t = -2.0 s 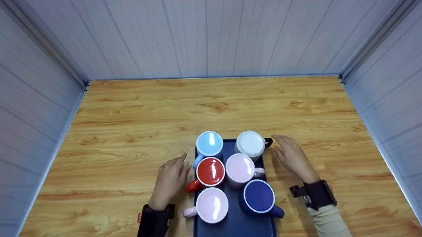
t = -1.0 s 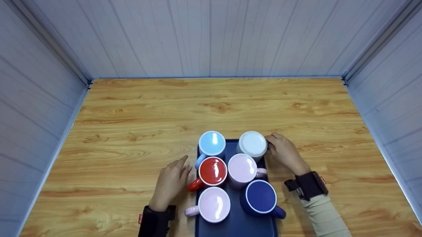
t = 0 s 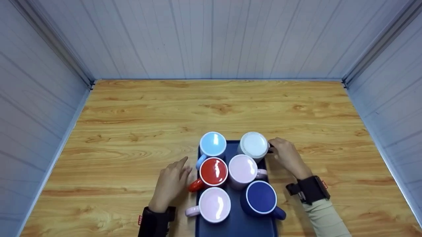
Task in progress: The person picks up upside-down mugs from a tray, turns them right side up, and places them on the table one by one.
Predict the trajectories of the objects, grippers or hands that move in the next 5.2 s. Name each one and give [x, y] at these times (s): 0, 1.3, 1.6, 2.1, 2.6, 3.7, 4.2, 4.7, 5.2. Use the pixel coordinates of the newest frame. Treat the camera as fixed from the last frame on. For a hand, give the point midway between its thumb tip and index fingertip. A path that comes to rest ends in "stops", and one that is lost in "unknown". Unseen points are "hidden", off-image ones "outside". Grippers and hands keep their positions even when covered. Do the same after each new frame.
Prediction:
white ribbed mug with black handle: [253, 146] [266, 138] [265, 136] [258, 133] [249, 133] [241, 135] [236, 135] [219, 129] [184, 120]
left hand: [186, 162] [187, 160] [189, 160] [202, 160] [225, 166] [230, 161] [226, 159] [210, 153] [180, 143]
right hand: [268, 146] [283, 141] [282, 140] [270, 146] [257, 153] [243, 160] [238, 161] [247, 150] [267, 147]

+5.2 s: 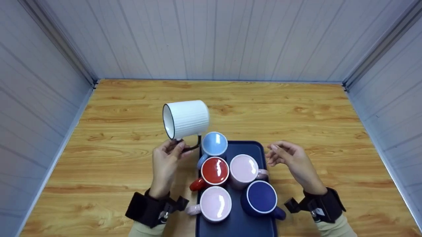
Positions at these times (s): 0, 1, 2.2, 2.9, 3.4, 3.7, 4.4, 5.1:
white ribbed mug with black handle: [187, 120] [179, 131] [179, 127] stops
left hand: [182, 141] [174, 143] [178, 137] [174, 143] [196, 152] [202, 156] stops
right hand: [268, 147] [269, 153] stops

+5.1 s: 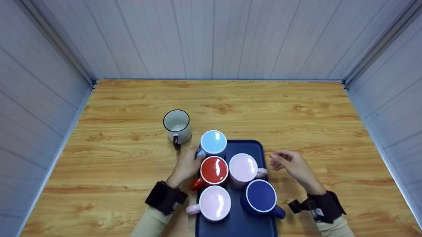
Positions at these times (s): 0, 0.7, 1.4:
light blue mug: [213, 145] [211, 141] [207, 134]
left hand: [201, 154] [198, 149] [191, 142]

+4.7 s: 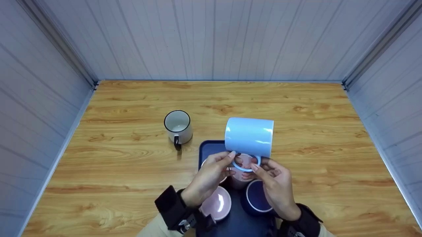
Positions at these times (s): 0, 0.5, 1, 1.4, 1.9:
light blue mug: [249, 137] [246, 130] [242, 120] [232, 120] [219, 120]
left hand: [237, 155] [227, 148] [196, 138] [183, 139] [178, 142]
right hand: [251, 163] [249, 155] [246, 146] [237, 140] [222, 134]

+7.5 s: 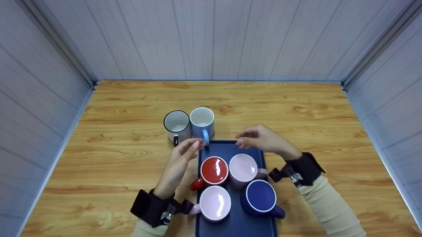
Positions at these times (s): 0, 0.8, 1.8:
left hand: [199, 141] [221, 147] [202, 147]
right hand: [236, 138] [259, 160] [257, 172]

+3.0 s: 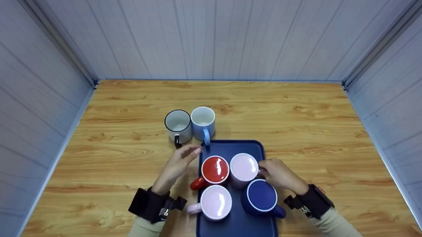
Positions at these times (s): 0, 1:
tall pink mug: [244, 170] [249, 156]
right hand: [259, 172] [265, 164]

